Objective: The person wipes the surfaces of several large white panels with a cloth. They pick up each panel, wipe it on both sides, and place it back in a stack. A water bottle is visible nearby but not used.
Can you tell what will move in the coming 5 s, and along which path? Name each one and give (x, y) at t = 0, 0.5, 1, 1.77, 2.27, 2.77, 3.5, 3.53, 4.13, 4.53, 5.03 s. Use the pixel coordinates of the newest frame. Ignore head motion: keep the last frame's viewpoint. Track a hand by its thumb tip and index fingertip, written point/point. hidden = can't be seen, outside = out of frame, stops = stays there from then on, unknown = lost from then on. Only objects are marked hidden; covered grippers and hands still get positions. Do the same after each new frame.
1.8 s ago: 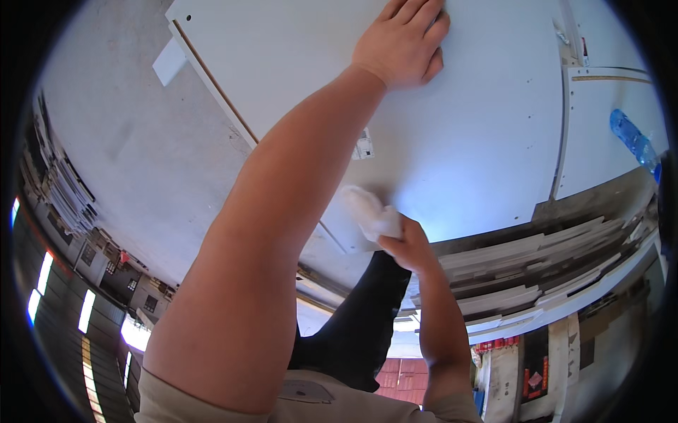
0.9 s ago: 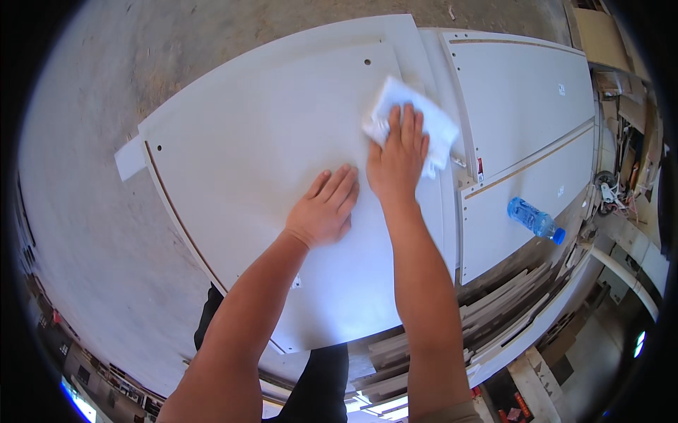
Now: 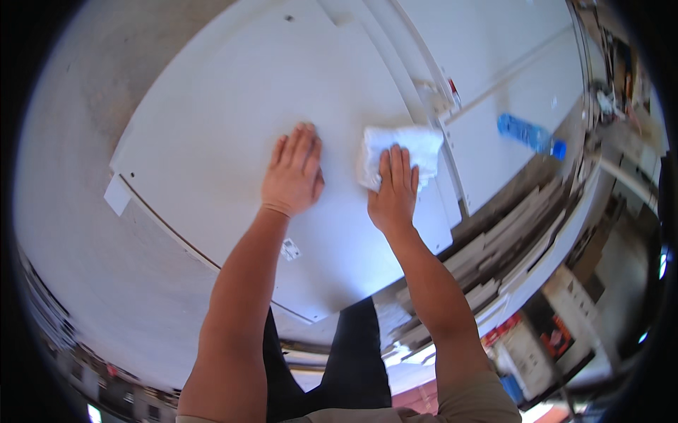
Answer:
folded white cloth: (400, 157) (424, 178) (422, 180) (416, 140) (371, 276) (277, 350) (474, 166) stops
white panel with groove and drilled holes: (286, 159) (286, 159) (286, 159) (286, 159) (286, 159) (286, 159) (281, 157) (285, 157) (264, 197) (274, 226) (430, 319)
left hand: (314, 173)/(317, 141) (304, 158)/(308, 130) (302, 154)/(307, 126) (306, 158)/(309, 131) (313, 144)/(315, 119) (185, 270)/(179, 260) (256, 290)/(260, 285) (257, 289)/(261, 286) (214, 320)/(224, 316) (188, 347)/(193, 335) (376, 364)/(352, 335)
right hand: (375, 187)/(386, 152) (401, 197)/(423, 175) (409, 200)/(427, 180) (401, 162)/(414, 140) (352, 297)/(373, 281) (289, 355)/(287, 345) (439, 209)/(444, 204) (435, 215)/(444, 207) (394, 235)/(381, 235) (403, 311)/(392, 306) (388, 386)/(376, 378)

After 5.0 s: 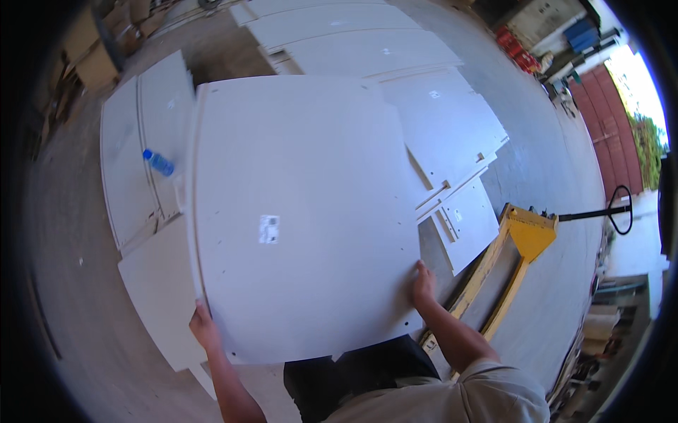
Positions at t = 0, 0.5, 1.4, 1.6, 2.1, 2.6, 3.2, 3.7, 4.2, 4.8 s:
folded white cloth: (180, 192) (180, 192) (180, 192) (180, 192) (180, 192) (180, 192) (180, 192) (180, 192) (190, 183) (265, 174)
white panel with groove and drilled holes: (305, 211) (423, 169) (437, 127) stops
left hand: (199, 302)/(204, 305) (324, 141)/(310, 161) (344, 162)/(340, 156) (282, 286)/(279, 291) (306, 305)/(310, 309) (281, 328)/(283, 331) (273, 347)/(280, 347) (305, 359)/(312, 357) (305, 347)/(312, 345) (263, 329)/(269, 332)
right hand: (422, 259)/(412, 270) (466, 252)/(455, 255) (429, 271)/(428, 270) (418, 289)/(413, 295) (408, 294)/(405, 296) (402, 307)/(401, 308) (357, 274)/(358, 274) (197, 214)/(192, 190) (193, 174)/(193, 171) (293, 171)/(274, 165)

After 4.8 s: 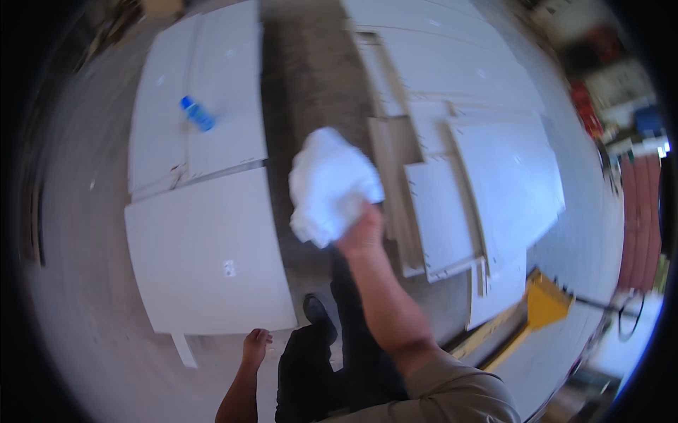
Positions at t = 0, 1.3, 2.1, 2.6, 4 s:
folded white cloth: (332, 186) (561, 208) (554, 169) (551, 152) (547, 139)
left hand: (265, 329)/(269, 333) (483, 196)/(482, 173) (487, 200)/(481, 179) (487, 205)/(480, 185) (484, 208)/(478, 187)
right hand: (368, 194)/(344, 172) (549, 209)/(557, 203) (545, 162)/(552, 160) (541, 145)/(548, 144) (542, 138)/(544, 135)

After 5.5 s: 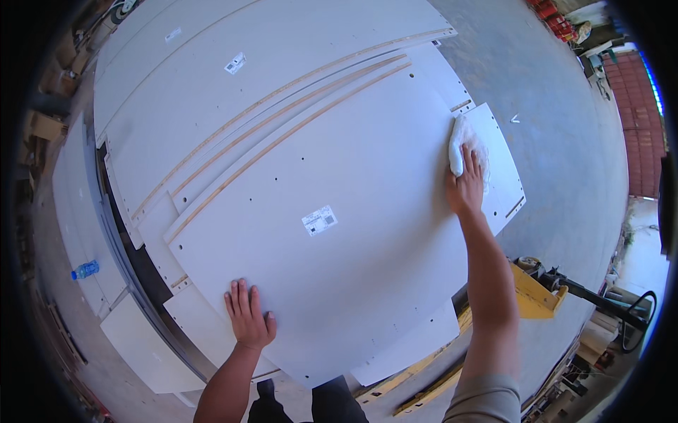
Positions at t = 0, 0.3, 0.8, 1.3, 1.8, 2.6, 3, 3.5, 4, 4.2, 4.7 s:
folded white cloth: (468, 153) (471, 224) (347, 347) (190, 383) (163, 389) (186, 370) (235, 380) (228, 375) (237, 390) (249, 408) outside
plain white panel with sticker: (146, 349) (146, 349) (146, 349) (146, 349) (146, 349) (146, 349) (146, 349) (155, 356) (157, 368) (162, 384) outside
left hand: (270, 313)/(254, 288) (271, 310)/(256, 284) (267, 311)/(254, 294) (207, 391)/(208, 389) (229, 407)/(234, 407) (226, 394)/(233, 393) (207, 389)/(213, 387) (179, 381)/(185, 379) (188, 399)/(191, 398) (190, 416)/(194, 416) outside
right hand: (453, 170)/(463, 146) (449, 246)/(463, 220) (329, 370)/(333, 349) (200, 384)/(198, 376) (172, 395)/(166, 379) (191, 382)/(189, 364) (229, 379)/(230, 370) (220, 371)/(226, 367) (231, 386)/(235, 382) (242, 404)/(245, 400) outside

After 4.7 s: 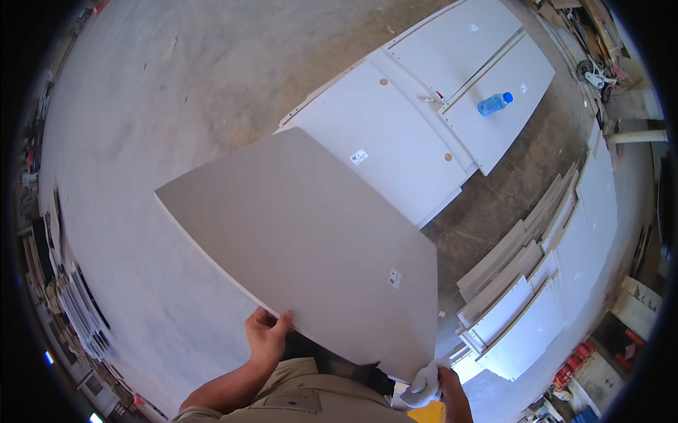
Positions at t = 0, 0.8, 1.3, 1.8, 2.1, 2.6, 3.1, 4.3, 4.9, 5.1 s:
folded white cloth: (422, 387) (521, 336) (531, 234) (491, 213) (485, 206) (465, 225) (404, 213) (418, 174) (419, 165) (414, 170)
plain white panel with sticker: (318, 249) (364, 187) (411, 133) (388, 157) (384, 165) (373, 167) stops
left hand: (288, 312)/(287, 313) (245, 88)/(256, 91) (334, 43)/(325, 54) (336, 72)/(319, 83) (335, 78)/(315, 86) (328, 106)/(320, 99) (401, 187)/(394, 197) (405, 147)/(422, 166) (414, 156)/(426, 173) (413, 164)/(426, 175)
right hand: (437, 369)/(427, 368) (544, 330)/(532, 308) (549, 247)/(544, 239) (506, 218)/(502, 213) (499, 211)/(496, 207) (476, 239)/(470, 231) (416, 242)/(410, 223) (433, 219)/(426, 214) (433, 183)/(427, 179) (419, 188)/(419, 185)

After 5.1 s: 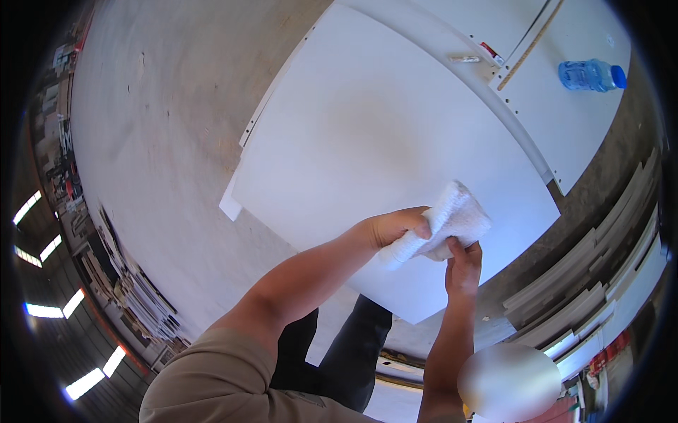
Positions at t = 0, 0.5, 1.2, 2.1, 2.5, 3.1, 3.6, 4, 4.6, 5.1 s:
folded white cloth: (440, 224) (443, 200) (440, 169) stops
blue plastic water bottle: (591, 75) (591, 75) (591, 75) (570, 108) (446, 251) (431, 257) (431, 246) (419, 261) (439, 242) (419, 234)
left hand: (430, 234)/(463, 224) (429, 197)/(435, 184) (397, 144)/(412, 129) (382, 130)/(385, 108) (387, 125)/(389, 104) stops
right hand: (452, 238)/(455, 221) (458, 230)/(457, 221) (476, 212)/(483, 201) (555, 115)/(575, 94) (433, 251)/(455, 227) (418, 245)/(438, 227) (422, 230)/(437, 218) (408, 246)/(422, 234) (434, 221)/(445, 216) (413, 213)/(424, 206)

